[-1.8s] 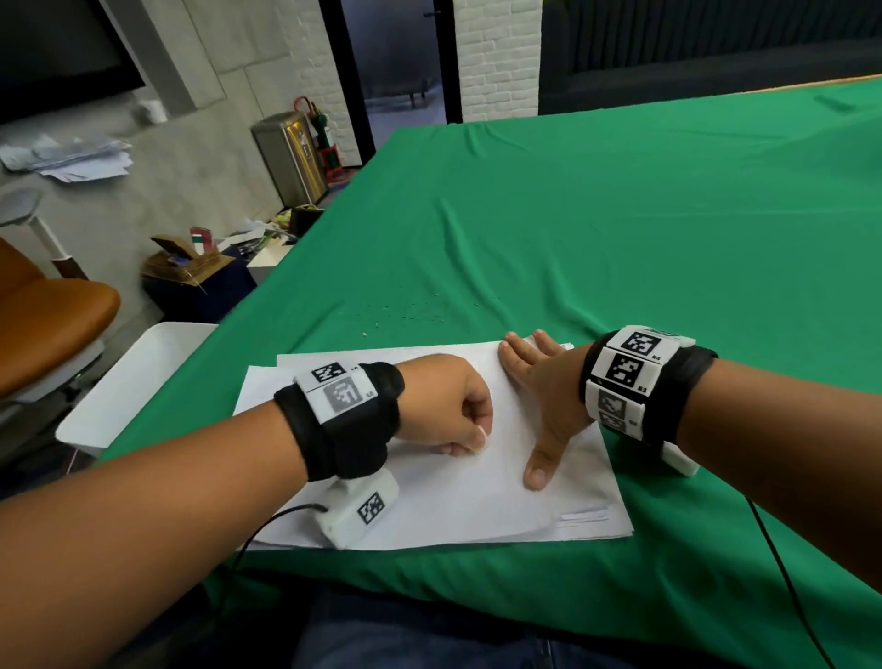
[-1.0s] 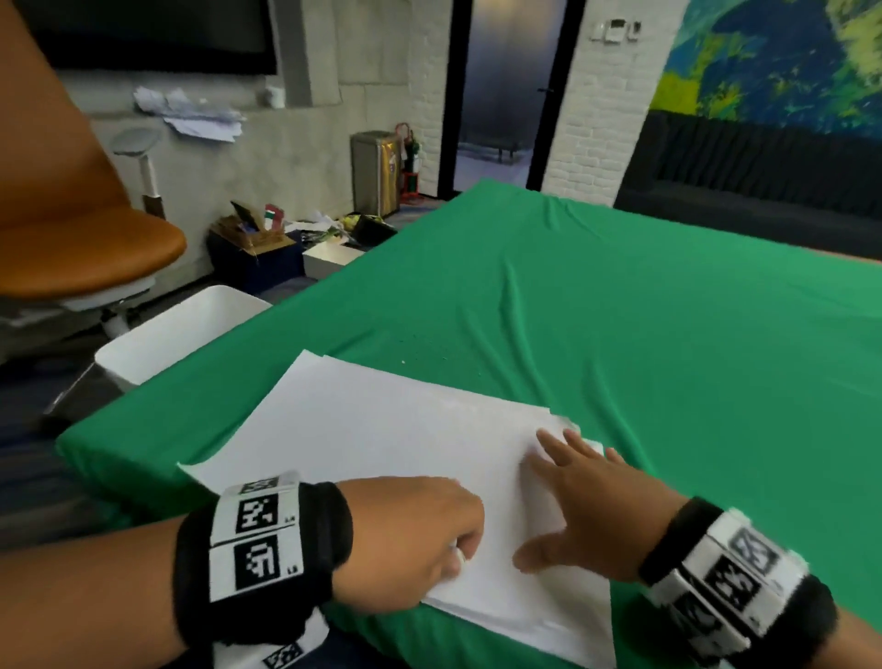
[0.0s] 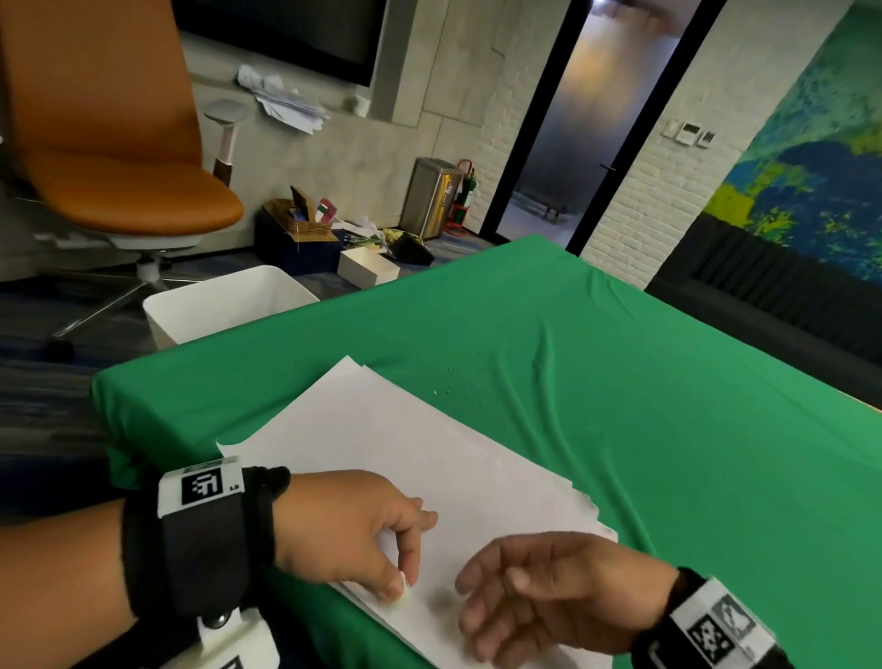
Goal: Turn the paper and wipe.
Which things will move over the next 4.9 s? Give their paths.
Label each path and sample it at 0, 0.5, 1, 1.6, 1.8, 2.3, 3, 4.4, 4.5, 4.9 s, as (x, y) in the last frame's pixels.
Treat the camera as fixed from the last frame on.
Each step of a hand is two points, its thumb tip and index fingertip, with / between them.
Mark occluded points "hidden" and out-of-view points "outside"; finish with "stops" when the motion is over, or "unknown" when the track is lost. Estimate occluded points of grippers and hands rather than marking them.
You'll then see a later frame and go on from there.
stack of white paper: (420, 503) (420, 503) (426, 517) (435, 517) (432, 517) (435, 526) (420, 514) stops
small white eraser: (402, 585) (414, 573) (413, 593) (473, 564) (471, 536) (472, 542) (465, 524) (460, 588) (473, 541) (478, 540)
left hand: (400, 589)/(415, 583) (411, 581)/(418, 570) (421, 597)/(417, 594) (480, 567)/(482, 555) (474, 542)/(471, 537) (473, 546)/(474, 540) (464, 524)/(468, 522) (473, 578)/(470, 580) (482, 541)/(479, 542) (488, 538)/(484, 539)
right hand: (496, 558)/(469, 549) (527, 649)/(503, 534) outside/(506, 525) (495, 662)/(505, 548) (492, 662)/(503, 538) (496, 635)/(496, 507) (474, 617)/(488, 490) (478, 628)/(491, 494) stops

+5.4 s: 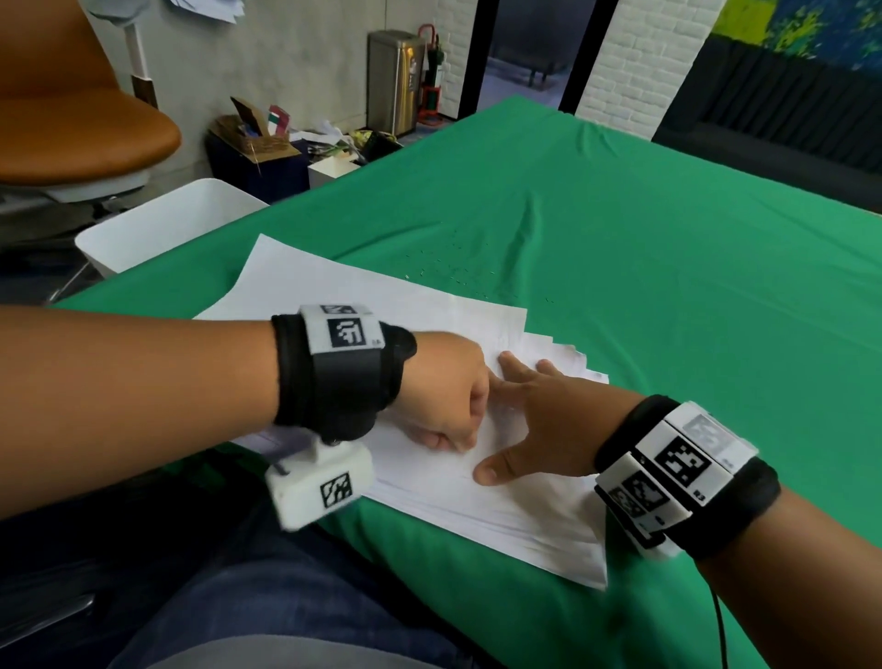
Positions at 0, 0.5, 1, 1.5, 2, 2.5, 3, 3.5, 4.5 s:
stack of white paper: (407, 397) (406, 398) (403, 396) (385, 385) (385, 385) (385, 385) (420, 408) (427, 411) (427, 412)
small white eraser: (470, 430) (473, 455) (428, 320) (416, 346) (416, 345) (426, 364) (463, 382) (482, 346) (491, 346)
left hand: (472, 440)/(462, 441) (482, 445)/(465, 445) (427, 321)/(425, 325) (411, 347)/(413, 349) (412, 348)/(414, 350) (422, 366)/(421, 369) (466, 381)/(471, 364) (479, 345)/(485, 338) (486, 349)/(488, 340)
right hand: (475, 483)/(475, 368) (475, 481)/(473, 372) (470, 477)/(479, 358) (472, 434)/(456, 439) (464, 363)/(441, 367) (521, 426)/(531, 378) (491, 486)/(504, 384) (491, 491)/(521, 377) (488, 471)/(516, 376)

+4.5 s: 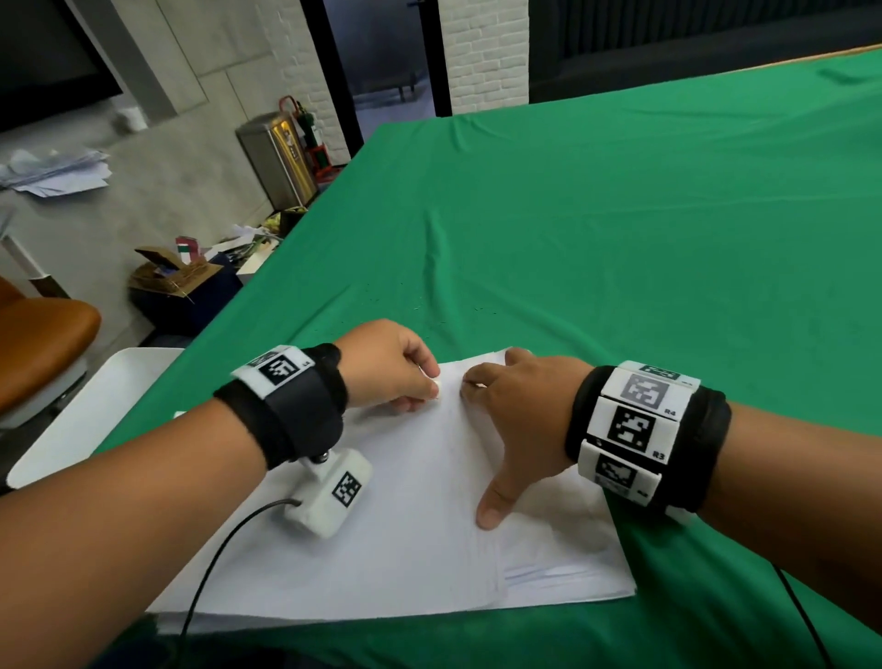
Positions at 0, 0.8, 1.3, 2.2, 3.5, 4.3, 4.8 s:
stack of white paper: (393, 494) (395, 497) (396, 497) (390, 493) (384, 495) (352, 509) (330, 504)
small white eraser: (436, 388) (448, 393) (446, 410) (448, 383) (440, 398) (373, 403) (347, 397)
left hand: (432, 394)/(430, 384) (448, 388)/(447, 390) (448, 405)/(440, 406) (450, 382)/(449, 384) (437, 400)/(435, 403) (377, 413)/(373, 405) (346, 397)/(344, 396)
right hand: (473, 526)/(473, 403) (487, 527)/(467, 372) (486, 525)/(468, 373) (486, 524)/(471, 370) (491, 527)/(471, 369) (473, 526)/(469, 370) (420, 486)/(396, 499)

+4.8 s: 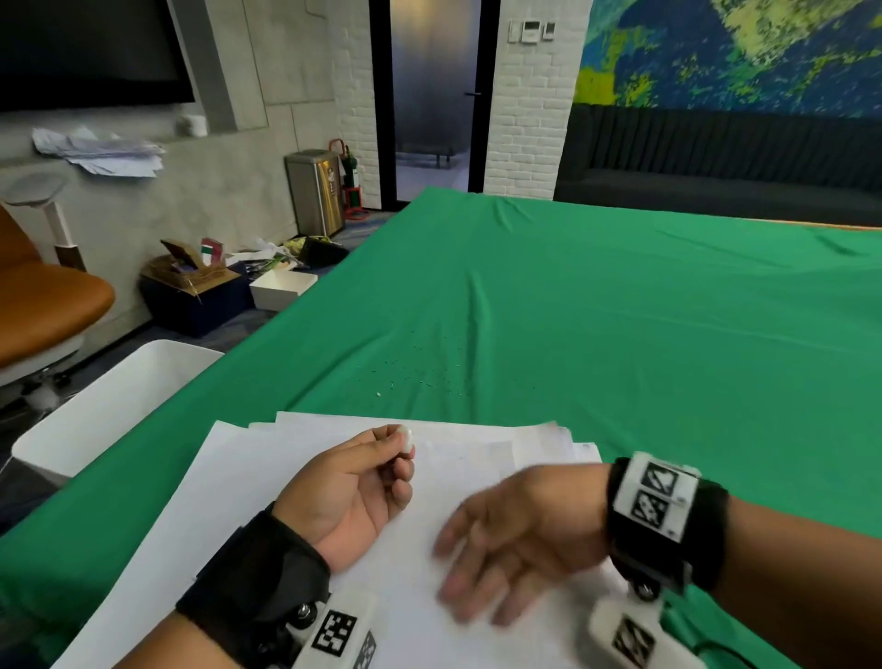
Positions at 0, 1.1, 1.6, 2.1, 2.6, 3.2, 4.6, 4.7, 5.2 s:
stack of white paper: (379, 545) (413, 542) (411, 538) (410, 537) (407, 537) (406, 533) (411, 536) (412, 533) (384, 541)
small white eraser: (407, 439) (482, 502) (497, 509) (496, 498) (499, 506) (492, 591) (454, 492) (457, 451) (377, 448)
left hand: (407, 439)/(404, 438) (478, 507)/(481, 503) (494, 508)/(492, 507) (492, 497)/(491, 500) (496, 508)/(496, 512) (492, 591)/(492, 585) (458, 493)/(456, 494) (459, 455)/(457, 454) (378, 444)/(381, 447)
right hand: (473, 545)/(442, 553) (519, 610)/(504, 446) (519, 595)/(508, 448) (518, 609)/(507, 446) (516, 603)/(508, 443) (515, 601)/(508, 440) (513, 614)/(506, 443) (512, 614)/(505, 444) (498, 599)/(469, 436)

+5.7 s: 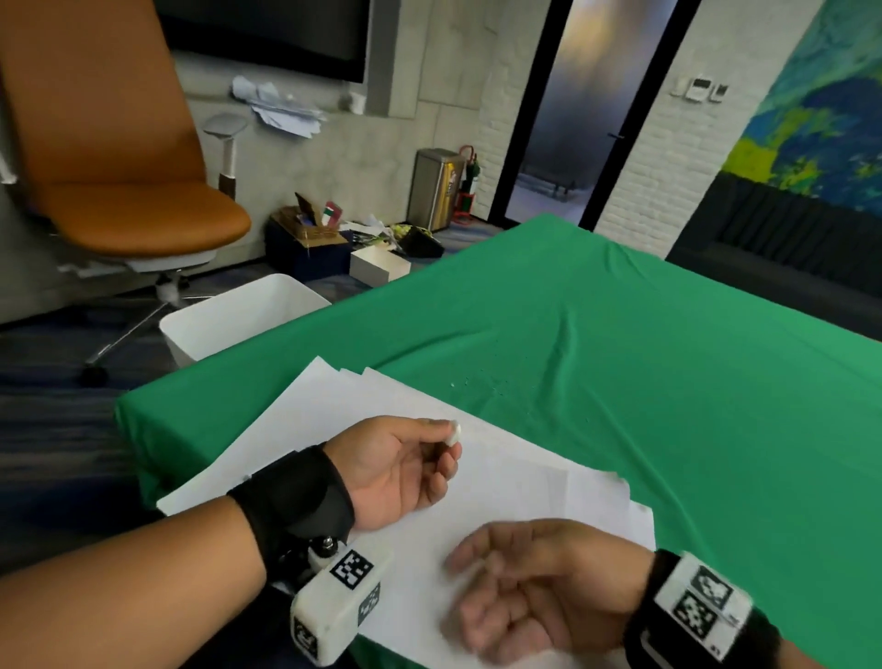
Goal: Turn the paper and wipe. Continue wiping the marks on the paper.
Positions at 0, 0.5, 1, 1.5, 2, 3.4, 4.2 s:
small white eraser: (453, 433) (450, 426) (454, 431) (454, 432) (456, 433) (482, 531) (519, 518)
left hand: (456, 428)/(452, 435) (455, 422)/(450, 432) (458, 430)/(455, 434) (458, 431)/(456, 435) (458, 431)/(456, 434) (490, 521)/(487, 521) (517, 515)/(519, 516)
right hand: (484, 578)/(454, 569) (499, 542)/(464, 529) (541, 524)/(511, 515) (517, 505)/(487, 496) (517, 451)/(503, 446) (548, 596)/(564, 492) (523, 614)/(527, 486)

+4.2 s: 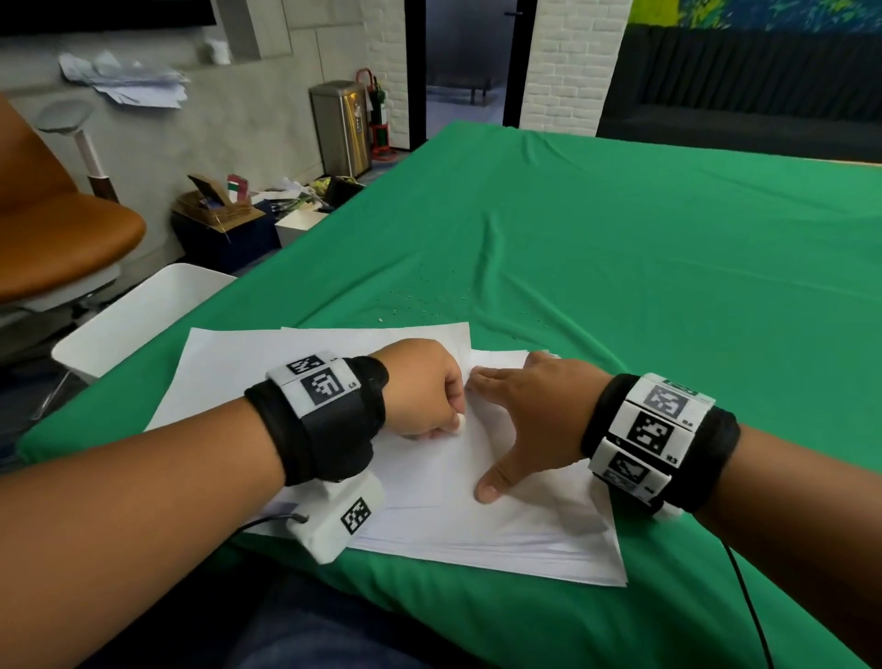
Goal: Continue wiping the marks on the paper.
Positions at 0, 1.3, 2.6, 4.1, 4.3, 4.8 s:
stack of white paper: (383, 444) (376, 448) (396, 451) (363, 444) (363, 444) (377, 451)
small white eraser: (459, 422) (466, 477) (460, 388) (387, 438) (386, 438) (401, 389)
left hand: (456, 420)/(458, 420) (461, 474)/(463, 474) (456, 386)/(445, 396) (387, 434)/(385, 433) (391, 433)/(384, 437) (408, 386)/(400, 386)
right hand: (473, 502)/(468, 391) (477, 506)/(465, 386) (481, 506)/(468, 378) (482, 356)/(482, 354) (467, 360)/(457, 354) (453, 449)/(471, 369)

